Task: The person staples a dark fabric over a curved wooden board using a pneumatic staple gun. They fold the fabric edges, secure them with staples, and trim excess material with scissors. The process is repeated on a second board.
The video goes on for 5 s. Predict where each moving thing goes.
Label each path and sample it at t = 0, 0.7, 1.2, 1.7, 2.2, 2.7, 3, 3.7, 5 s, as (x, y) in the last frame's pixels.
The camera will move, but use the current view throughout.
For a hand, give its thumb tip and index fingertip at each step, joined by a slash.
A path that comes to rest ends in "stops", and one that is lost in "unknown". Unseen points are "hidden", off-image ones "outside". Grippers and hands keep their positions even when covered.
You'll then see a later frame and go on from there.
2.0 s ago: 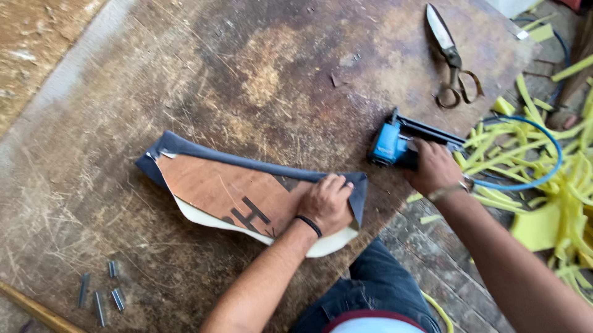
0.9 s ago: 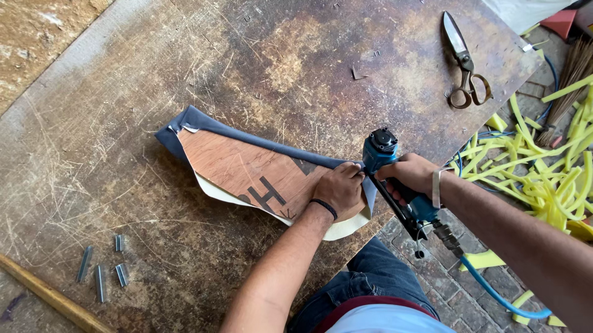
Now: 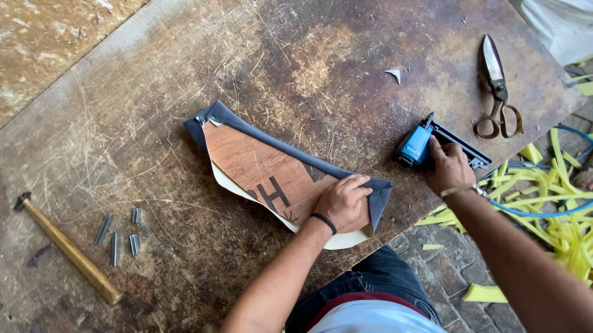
curved wooden board with dark fabric cover: (283, 179) (300, 180) (324, 192) (324, 184) (310, 152) (319, 154) (322, 163) (321, 165) (320, 195)
blue pneumatic staple gun: (437, 150) (438, 154) (438, 154) (438, 154) (438, 154) (434, 146) (436, 154) (370, 75) (377, 166)
left hand: (360, 193)/(369, 192) (279, 212)/(282, 217) (302, 217)/(296, 222) (312, 205)/(317, 215) (308, 96)/(307, 77) (317, 108)/(307, 71) (320, 114)/(310, 72) (323, 111)/(310, 72) (299, 124)/(309, 109)
right hand: (423, 175)/(433, 139) (364, 221)/(373, 209) (348, 214)/(346, 206) (332, 86)/(327, 103) (328, 111)/(320, 117) (396, 151)/(416, 131) (414, 183)/(434, 134) (363, 87)/(369, 84) (364, 178)/(370, 169)

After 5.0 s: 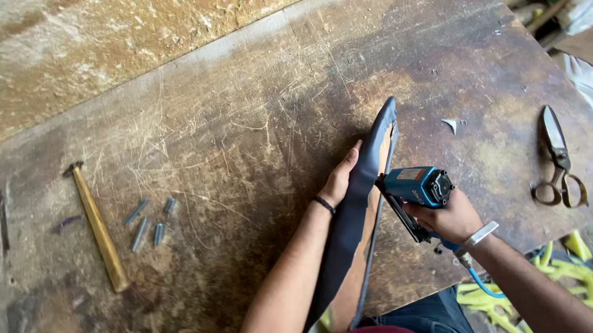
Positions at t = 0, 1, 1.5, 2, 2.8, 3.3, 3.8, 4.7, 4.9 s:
curved wooden board with dark fabric cover: (357, 222) (368, 208) (376, 205) (378, 207) (392, 202) (373, 195) (373, 194) (351, 193) (366, 186)
blue pneumatic staple gun: (419, 202) (430, 171) (449, 143) (435, 165) (435, 225) (418, 202) (416, 178) (468, 183) (465, 197)
left hand: (351, 148)/(359, 141) (375, 166)/(369, 131) (385, 166)/(382, 132) (376, 180)/(378, 136) (367, 181)/(379, 170) (368, 202)/(355, 164) (362, 202)/(353, 160) (308, 249)/(310, 249) (308, 225)/(303, 207)
right hand: (407, 208)/(412, 203) (425, 186)/(429, 172) (439, 153)/(446, 156) (431, 178)/(442, 173) (423, 240)/(418, 221) (419, 225)/(425, 210) (413, 195)/(418, 179) (449, 204)/(462, 170) (415, 194)/(420, 161)

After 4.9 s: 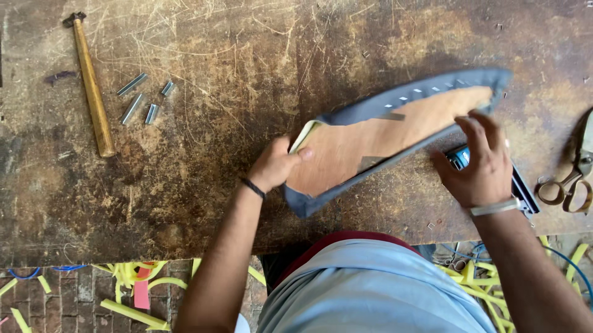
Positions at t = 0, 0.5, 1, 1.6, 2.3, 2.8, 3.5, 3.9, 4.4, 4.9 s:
curved wooden board with dark fabric cover: (385, 134) (314, 73) (311, 152) (286, 160) (278, 155) (286, 149) (327, 158) (329, 155) (339, 145) (346, 143)
blue pneumatic staple gun: (482, 171) (482, 171) (482, 171) (482, 171) (482, 171) (482, 171) (489, 179) (480, 233) (424, 253) (460, 266)
left hand: (309, 155)/(309, 136) (199, 73)/(127, 18) (302, 119)/(292, 127) (371, 142)/(349, 120) (367, 149)/(354, 127) (372, 173)/(370, 130) (419, 187)/(422, 149) (412, 189)/(428, 157) (412, 199)/(433, 179) (427, 224)/(413, 206)
right hand: (434, 157)/(458, 122) (386, 90)/(424, 49) (354, 180)/(349, 182) (382, 174)/(386, 172) (371, 189)/(371, 199) (365, 165)/(368, 171) (459, 188)/(496, 165) (468, 250)/(480, 230) (419, 266)/(422, 255) (445, 276)/(453, 266)

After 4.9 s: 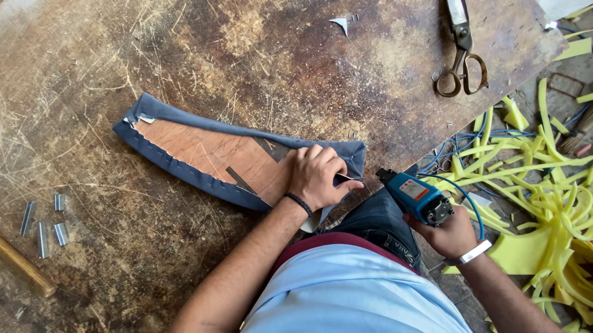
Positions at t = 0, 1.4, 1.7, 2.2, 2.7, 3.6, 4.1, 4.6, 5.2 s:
curved wooden board with dark fabric cover: (243, 159) (246, 161) (242, 162) (242, 158) (244, 164) (258, 179) (258, 178) (256, 182) (284, 187)
blue pneumatic staple gun: (419, 199) (407, 194) (405, 192) (393, 194) (396, 188) (416, 125) (416, 125) (416, 125) (420, 115)
left hand: (361, 188)/(341, 177) (358, 182)/(349, 180) (359, 174)/(348, 168) (355, 160)/(346, 157) (350, 160)/(344, 159) (318, 141)/(302, 121) (329, 152)/(307, 123) (337, 170)/(318, 125) (352, 161)/(316, 117)
right hand: (406, 220)/(412, 204) (396, 215)/(400, 197) (397, 215)/(400, 201) (387, 214)/(391, 201) (391, 206)/(394, 192) (356, 162)/(371, 149) (342, 179)/(346, 191) (332, 148)/(323, 167) (415, 156)/(441, 115)

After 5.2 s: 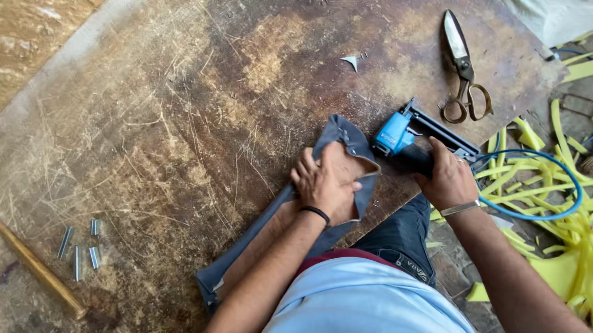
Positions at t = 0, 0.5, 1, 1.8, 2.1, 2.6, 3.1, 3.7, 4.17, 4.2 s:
curved wooden board with dark fabric cover: (292, 213) (289, 213) (292, 214) (289, 198) (289, 193) (280, 191) (284, 186) (280, 185) (284, 193) (284, 193)
blue pneumatic staple gun: (417, 141) (432, 190) (398, 212) (423, 206) (411, 184) (411, 178) (417, 214) (409, 210) (413, 202) (414, 201)
left hand: (355, 186)/(319, 146) (355, 190)/(332, 145) (354, 189)/(332, 145) (389, 222)/(384, 214) (390, 200)/(377, 189) (376, 185)/(372, 185) (372, 182)/(364, 181) (373, 183)/(374, 161) (375, 170)/(367, 166) (375, 170)/(366, 166)
right hand: (417, 179)/(436, 140) (428, 220)/(431, 209) (404, 236)/(411, 228) (417, 230)/(420, 210) (412, 210)/(417, 204) (413, 205)/(417, 199) (416, 236)/(416, 216) (408, 234)/(410, 220) (411, 225)/(419, 221) (410, 223)/(419, 220)

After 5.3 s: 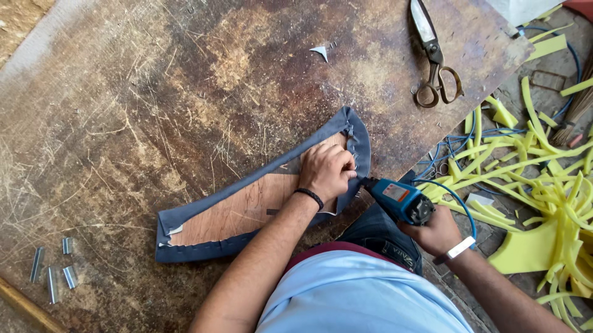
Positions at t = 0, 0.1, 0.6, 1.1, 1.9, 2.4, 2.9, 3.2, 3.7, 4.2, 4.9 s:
curved wooden board with dark fabric cover: (273, 196) (272, 193) (274, 192) (291, 197) (282, 196) (284, 192) (281, 197) (282, 198) (282, 196) (280, 195) (286, 196)
blue pneumatic staple gun: (403, 202) (395, 194) (392, 187) (381, 169) (403, 201) (390, 205) (378, 188) (379, 186) (374, 205) (357, 224) (388, 156)
left hand: (355, 172)/(347, 169) (355, 169)/(347, 170) (352, 167)/(344, 166) (353, 198)/(340, 201) (332, 174)/(327, 177) (335, 176)/(328, 174) (333, 174)/(326, 176) (330, 174)/(325, 176) (329, 171)/(322, 176) (326, 171)/(321, 176) (308, 167)/(316, 157)
right hand: (400, 222)/(403, 206) (397, 221)/(405, 215) (397, 211)/(404, 207) (387, 195)/(397, 189) (400, 225)/(401, 208) (392, 229)/(399, 220) (385, 213)/(393, 203) (387, 209)/(392, 199) (379, 231)/(387, 220) (376, 244)/(372, 230) (394, 180)/(407, 169)

